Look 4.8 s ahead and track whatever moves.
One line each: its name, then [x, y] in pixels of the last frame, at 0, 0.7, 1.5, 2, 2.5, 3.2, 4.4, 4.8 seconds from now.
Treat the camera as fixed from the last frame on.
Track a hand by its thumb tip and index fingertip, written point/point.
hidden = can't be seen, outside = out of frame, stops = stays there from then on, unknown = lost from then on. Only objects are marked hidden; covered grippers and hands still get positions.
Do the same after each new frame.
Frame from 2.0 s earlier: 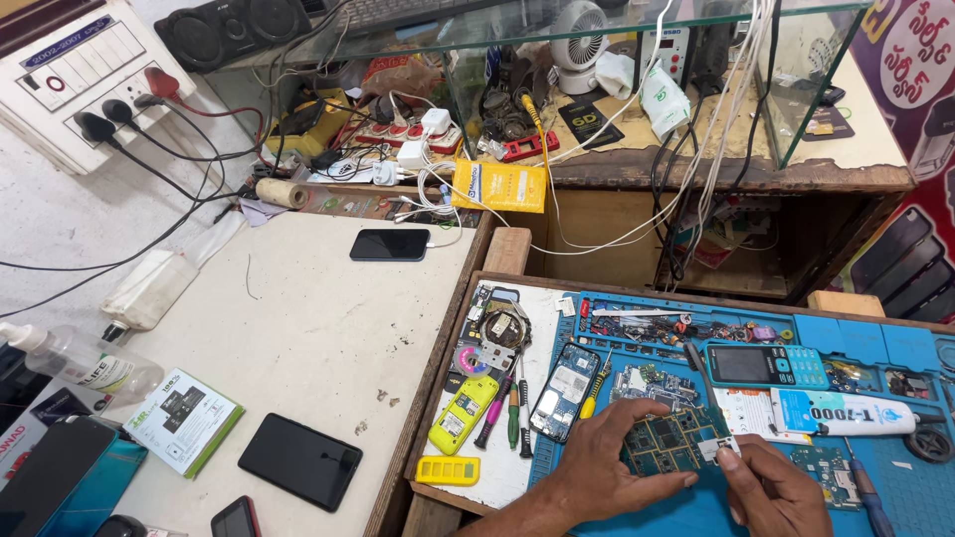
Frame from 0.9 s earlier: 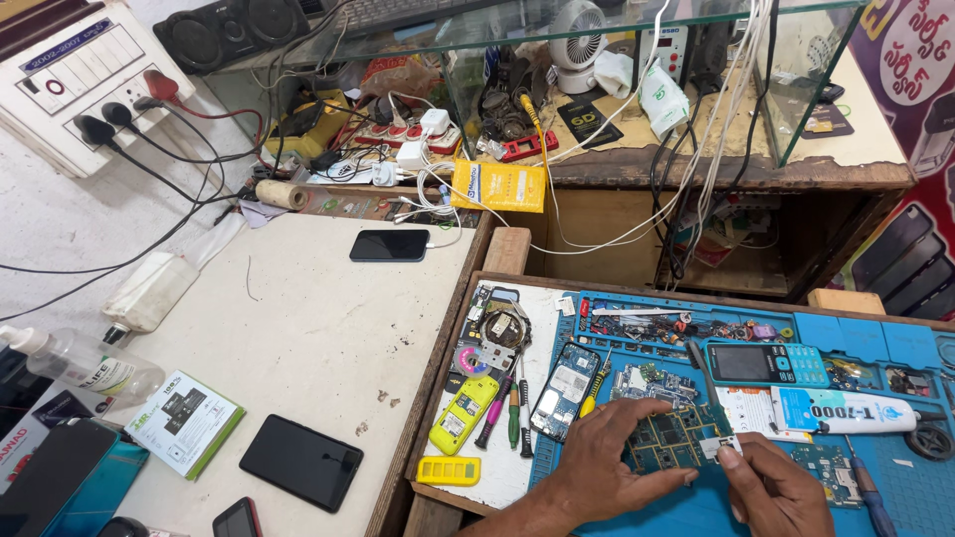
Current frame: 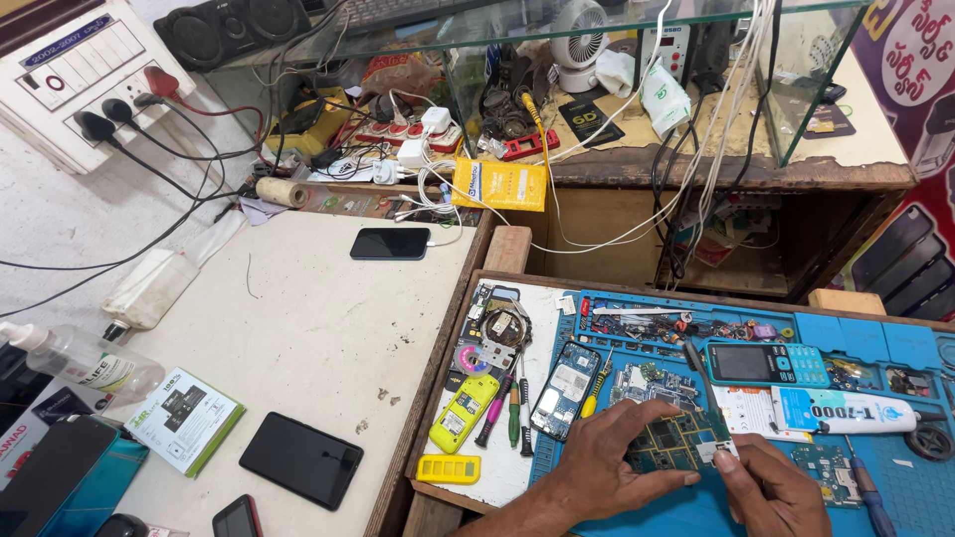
green phone circuit board: [677, 440] [709, 424] [674, 381] [659, 371] [665, 374] [662, 368] [667, 369] [657, 362]
black and white toothbrush: [715, 403] [757, 411] [768, 402] [735, 417] [712, 432] [696, 446] [712, 435] [701, 442]
left hand: [695, 489]/[670, 412] [673, 459]/[689, 422] [622, 392]/[652, 393] [606, 378]/[641, 386] [621, 390]/[649, 388] [626, 395]/[643, 382] [632, 402]/[646, 388] [624, 393]/[636, 379]
right hand: [723, 457]/[712, 449] [762, 439]/[747, 438] [770, 439]/[762, 409] [734, 458]/[748, 411] [714, 457]/[721, 422] [696, 470]/[699, 435] [715, 461]/[718, 427] [704, 465]/[704, 431]

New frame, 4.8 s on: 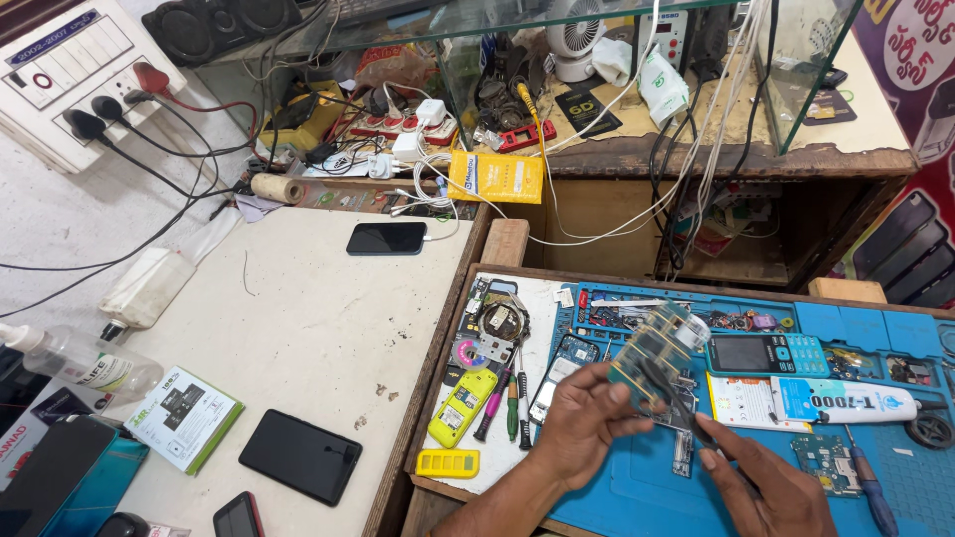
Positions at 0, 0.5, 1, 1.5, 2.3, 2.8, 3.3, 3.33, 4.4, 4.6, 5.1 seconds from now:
green phone circuit board: [657, 355] [642, 339] [648, 338] [688, 377] [702, 413] [692, 421] [688, 429] stops
black and white toothbrush: [701, 434] [702, 432] [702, 434] [801, 389] [768, 391] [756, 394] stops
left hand: [623, 387]/[635, 372] [618, 382]/[623, 367] [621, 384]/[628, 366] [625, 390]/[645, 377] [644, 408]/[663, 384] [686, 480]/[666, 391] [690, 488]/[664, 397] [689, 488]/[663, 398] [689, 482]/[654, 403] stops
right hand: [705, 458]/[704, 423] [706, 459]/[704, 424] [707, 461]/[704, 416] [790, 428]/[784, 400] [774, 431]/[761, 427] [766, 434]/[750, 435] [764, 441]/[750, 437] stops

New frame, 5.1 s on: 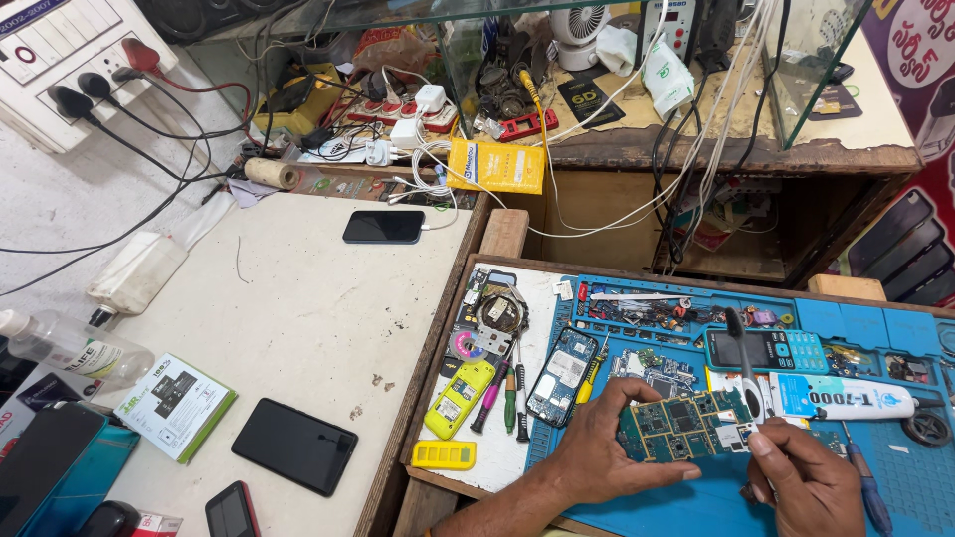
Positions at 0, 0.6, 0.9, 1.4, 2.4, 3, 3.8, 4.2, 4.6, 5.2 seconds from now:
black and white toothbrush: [752, 395] [750, 395] [749, 395] [744, 396] [739, 397] [737, 399] [730, 401] stops
left hand: [687, 478]/[649, 403] [686, 475]/[651, 401] [686, 473]/[653, 399] [679, 460]/[645, 387] [687, 468]/[659, 394] [692, 473]/[660, 394] [692, 472]/[667, 398] [691, 473]/[663, 398] [692, 475]/[664, 400] [687, 477]/[670, 404]
right hand: [759, 439]/[748, 438] [758, 441]/[745, 438] [758, 442]/[746, 436] [743, 441]/[731, 436] [738, 443]/[729, 440] [739, 447]/[735, 437] [733, 450]/[727, 442] [733, 449]/[727, 441] [733, 450]/[727, 441] [727, 453]/[719, 447]

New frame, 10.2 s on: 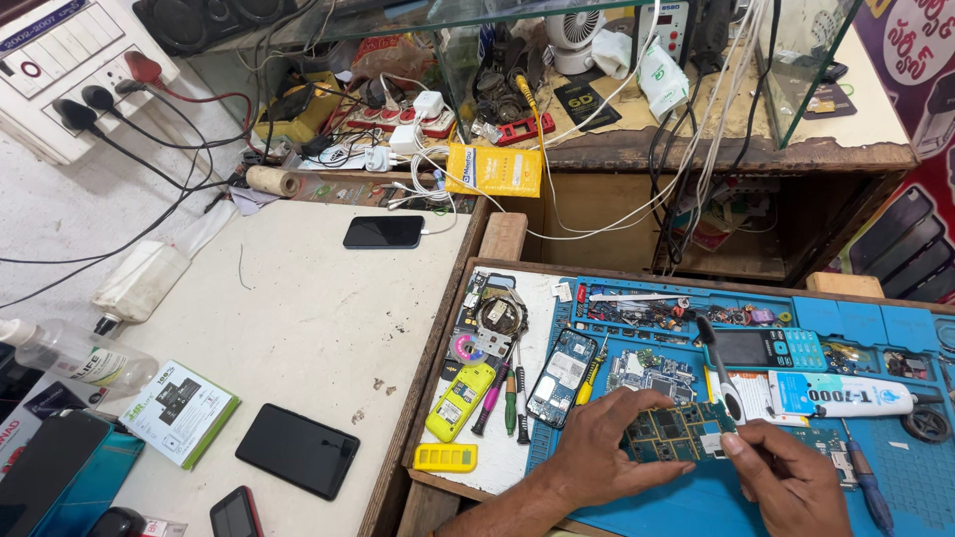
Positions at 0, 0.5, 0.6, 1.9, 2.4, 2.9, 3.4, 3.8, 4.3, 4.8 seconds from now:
green phone circuit board: [679, 433] [680, 432] [680, 432] [681, 431] [680, 431] [679, 434] [692, 417] [691, 403] [612, 331] [662, 370]
black and white toothbrush: [730, 400] [731, 400] [731, 400] [730, 398] [730, 399] [725, 401] [759, 394] [758, 392] [740, 402] [700, 419]
left hand: [689, 472]/[664, 403] [689, 472]/[664, 402] [689, 472]/[664, 401] [689, 471]/[664, 400] [693, 477]/[665, 399] [693, 475]/[677, 404] [683, 460]/[653, 375] [648, 408]/[655, 372] [588, 355]/[577, 321] [632, 392]/[628, 350]
right hand: [731, 443]/[724, 443] [733, 444]/[724, 441] [732, 443]/[725, 441] [732, 442]/[723, 442] [730, 442]/[723, 443] [727, 445]/[724, 444] [756, 436]/[746, 440] [755, 428]/[743, 432] [743, 441]/[751, 390] [714, 447]/[712, 416]

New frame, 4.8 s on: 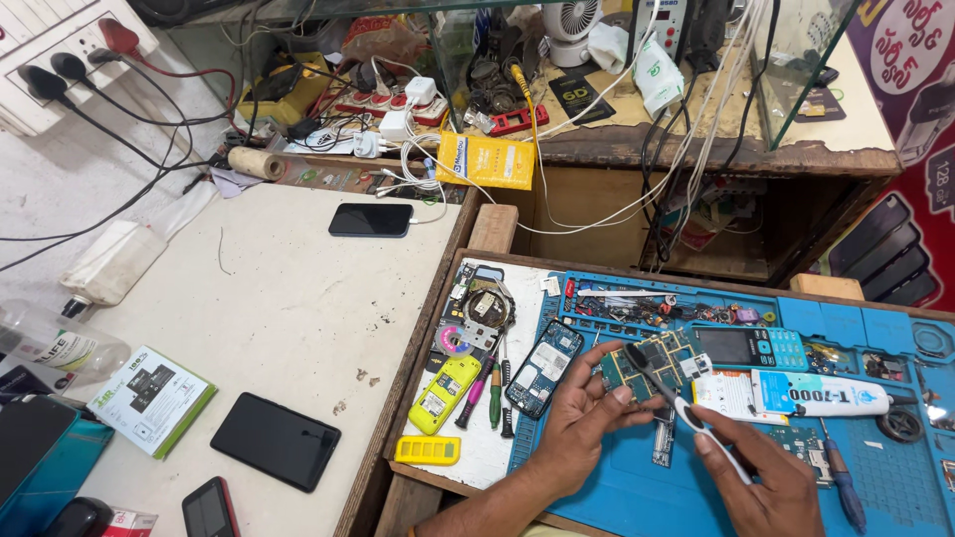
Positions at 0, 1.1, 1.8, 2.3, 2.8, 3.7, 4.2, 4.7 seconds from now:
green phone circuit board: [655, 365] [649, 358] [652, 359] [647, 356] stops
black and white toothbrush: [689, 415] [699, 423] [714, 396] [705, 400] [693, 407] [686, 414] [684, 415] [706, 401]
left hand: [624, 387]/[621, 345] [613, 379]/[613, 335] [605, 374]/[617, 335] [604, 372]/[628, 343] [587, 361]/[625, 356] stops
right hand: [703, 443]/[702, 412] [695, 440]/[701, 413] [720, 429]/[723, 390] [714, 434]/[715, 392] [702, 439]/[699, 399] [693, 445]/[694, 406] [689, 446]/[689, 402] [715, 432]/[717, 392]

